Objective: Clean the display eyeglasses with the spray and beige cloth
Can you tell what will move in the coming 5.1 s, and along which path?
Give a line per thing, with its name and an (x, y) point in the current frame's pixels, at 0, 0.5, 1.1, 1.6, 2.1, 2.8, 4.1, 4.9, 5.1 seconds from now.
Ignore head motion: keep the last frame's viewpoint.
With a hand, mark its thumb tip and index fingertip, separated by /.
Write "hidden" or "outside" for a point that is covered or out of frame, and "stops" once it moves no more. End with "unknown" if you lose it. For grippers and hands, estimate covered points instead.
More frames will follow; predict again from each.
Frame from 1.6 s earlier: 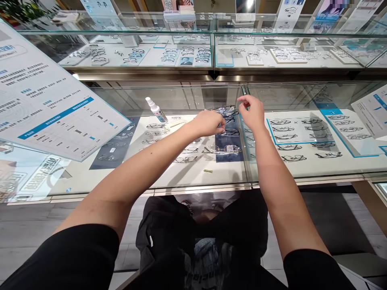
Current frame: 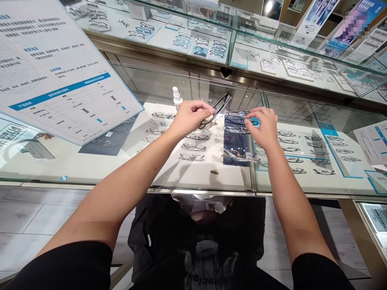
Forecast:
black-framed eyeglasses: (215, 111) (214, 106) (210, 107) (218, 112) (220, 112) (216, 107) (227, 103) (220, 107) (215, 110)
small white spray bottle: (178, 99) (178, 99) (178, 99) (178, 99) (178, 99) (178, 99) (175, 100) (167, 90) (179, 105)
left hand: (215, 113)/(212, 116) (217, 107)/(213, 111) (209, 110)/(206, 113) (220, 116)/(213, 119) (200, 90)/(196, 97) (219, 113)/(215, 114) (188, 103)/(181, 98) (152, 57)/(176, 106) (175, 72)/(188, 114)
right hand: (246, 122)/(246, 122) (218, 107)/(217, 111) (241, 104)/(238, 103) (219, 113)/(222, 116) (233, 103)/(237, 116) (212, 118)/(210, 112) (223, 110)/(217, 113) (216, 114)/(211, 118) (213, 115)/(209, 122)

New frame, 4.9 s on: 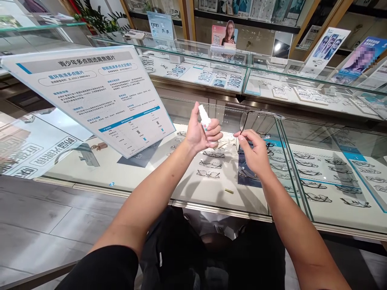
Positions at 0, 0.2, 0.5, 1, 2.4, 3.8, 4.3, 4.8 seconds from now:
black-framed eyeglasses: (242, 130) (238, 133) (236, 136) (240, 132) (251, 128) stops
small white spray bottle: (206, 120) (213, 130) (221, 135) (225, 138) (193, 117) stops
beige cleaning cloth: (224, 141) (224, 141) (224, 141) (224, 141) (224, 141) (226, 135) (225, 132) (225, 136)
left hand: (198, 98)/(206, 129) (212, 107)/(215, 136) (228, 121)/(221, 144) (232, 126)/(223, 147) (197, 124)/(195, 118) (226, 132)/(226, 131) (223, 131)/(226, 126) (228, 124)/(223, 130)
right hand: (240, 136)/(234, 139) (237, 138)/(232, 142) (235, 140)/(229, 146) (242, 135)/(234, 140) (252, 127)/(246, 132) stops

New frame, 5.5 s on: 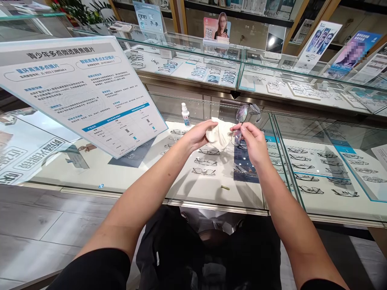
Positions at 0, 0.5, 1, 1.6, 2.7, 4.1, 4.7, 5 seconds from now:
black-framed eyeglasses: (241, 125) (243, 125) (239, 125) (237, 123) (238, 124) (251, 119) (246, 130) (245, 135)
beige cleaning cloth: (220, 134) (225, 141) (228, 148) (233, 146) (230, 140) (228, 132) (238, 126) (241, 127)
left hand: (220, 124)/(220, 125) (227, 124)/(229, 130) (236, 135)/(234, 136) (240, 137)/(239, 139) (238, 133)/(238, 128) (228, 124)/(229, 127) (228, 136)/(243, 126) (230, 139)/(245, 133)
right hand: (240, 126)/(234, 130) (241, 125)/(236, 129) (236, 129)/(230, 130) (235, 129)/(230, 129) (234, 128)/(235, 132) (251, 121)/(249, 124) (252, 120)/(249, 122) (247, 123)/(244, 125)

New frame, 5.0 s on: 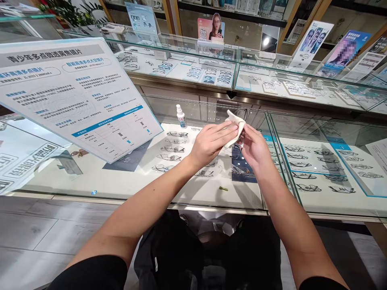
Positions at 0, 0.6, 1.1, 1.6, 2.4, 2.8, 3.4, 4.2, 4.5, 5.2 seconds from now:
black-framed eyeglasses: (241, 135) (237, 154) (237, 151) (240, 133) (231, 132) (229, 136) (227, 136) (225, 136) (226, 139) (224, 140)
beige cleaning cloth: (235, 129) (234, 133) (234, 135) (222, 130) (218, 130) (216, 135) (215, 134) (217, 134) stops
left hand: (226, 140)/(241, 134) (230, 148)/(243, 148) (229, 146)/(242, 144) (219, 122)/(223, 116) (212, 115)/(225, 129) (216, 118)/(223, 135) (215, 117)/(224, 128) (220, 117)/(228, 122) (225, 124)/(225, 127) (225, 125)/(224, 127)
right hand: (242, 124)/(240, 126) (231, 135)/(228, 130) (231, 135)/(229, 130) (242, 124)/(240, 128) (233, 129)/(233, 135) (229, 133)/(229, 139) (228, 134)/(228, 140) (225, 134)/(225, 141) (225, 135)/(224, 141) (221, 137)/(220, 139)

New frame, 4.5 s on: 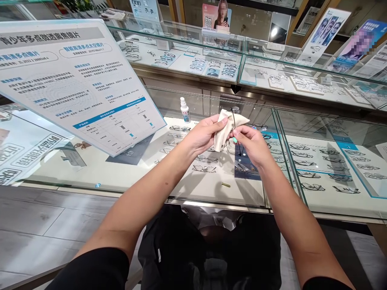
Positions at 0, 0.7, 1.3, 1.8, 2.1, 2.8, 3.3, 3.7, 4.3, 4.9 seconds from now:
black-framed eyeglasses: (232, 135) (231, 136) (230, 132) (229, 140) (229, 134) (228, 137) (231, 133) (243, 124) (231, 130) (220, 140)
beige cleaning cloth: (226, 127) (225, 129) (224, 128) (224, 129) (224, 127) (225, 128) (224, 127) (223, 124) (201, 137) (201, 158)
left hand: (232, 119)/(232, 123) (233, 120)/(230, 123) (230, 115)/(228, 123) (229, 113)/(226, 127) (226, 107)/(229, 122) (234, 119)/(227, 125) (224, 108)/(227, 121) (222, 110)/(227, 112) (213, 119)/(213, 125) (216, 150)/(222, 142)
right hand: (232, 131)/(231, 137) (228, 133)/(226, 134) (231, 131)/(229, 136) (224, 135)/(222, 138) (230, 131)/(228, 135) (227, 133)/(225, 136) (233, 128)/(231, 136) (246, 123)/(244, 130) (233, 138)/(230, 140) (229, 145)/(219, 145)

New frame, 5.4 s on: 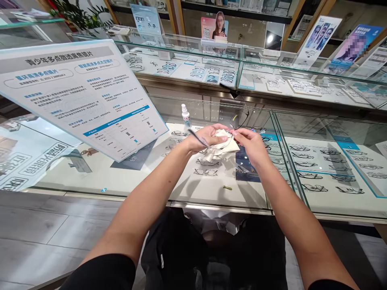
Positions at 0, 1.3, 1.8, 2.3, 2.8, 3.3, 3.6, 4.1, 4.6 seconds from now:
black-framed eyeglasses: (230, 134) (236, 132) (237, 129) (251, 119) (255, 116) (252, 120) (248, 120) (236, 113) outside
beige cleaning cloth: (223, 145) (227, 145) (224, 144) (210, 124) (214, 133) (210, 135) stops
left hand: (231, 140)/(230, 132) (237, 142)/(234, 140) (236, 131)/(230, 140) (213, 119)/(211, 126) (217, 133)/(217, 130) (237, 136)/(237, 138) (229, 124)/(225, 125) (216, 111)/(213, 112) outside
right hand: (232, 132)/(232, 136) (237, 129)/(237, 131) (239, 127)/(240, 132) (250, 122)/(251, 126) (255, 119)/(254, 123) (252, 120)/(248, 129) (255, 118)/(251, 118) (257, 118)/(256, 117) (325, 1)/outside

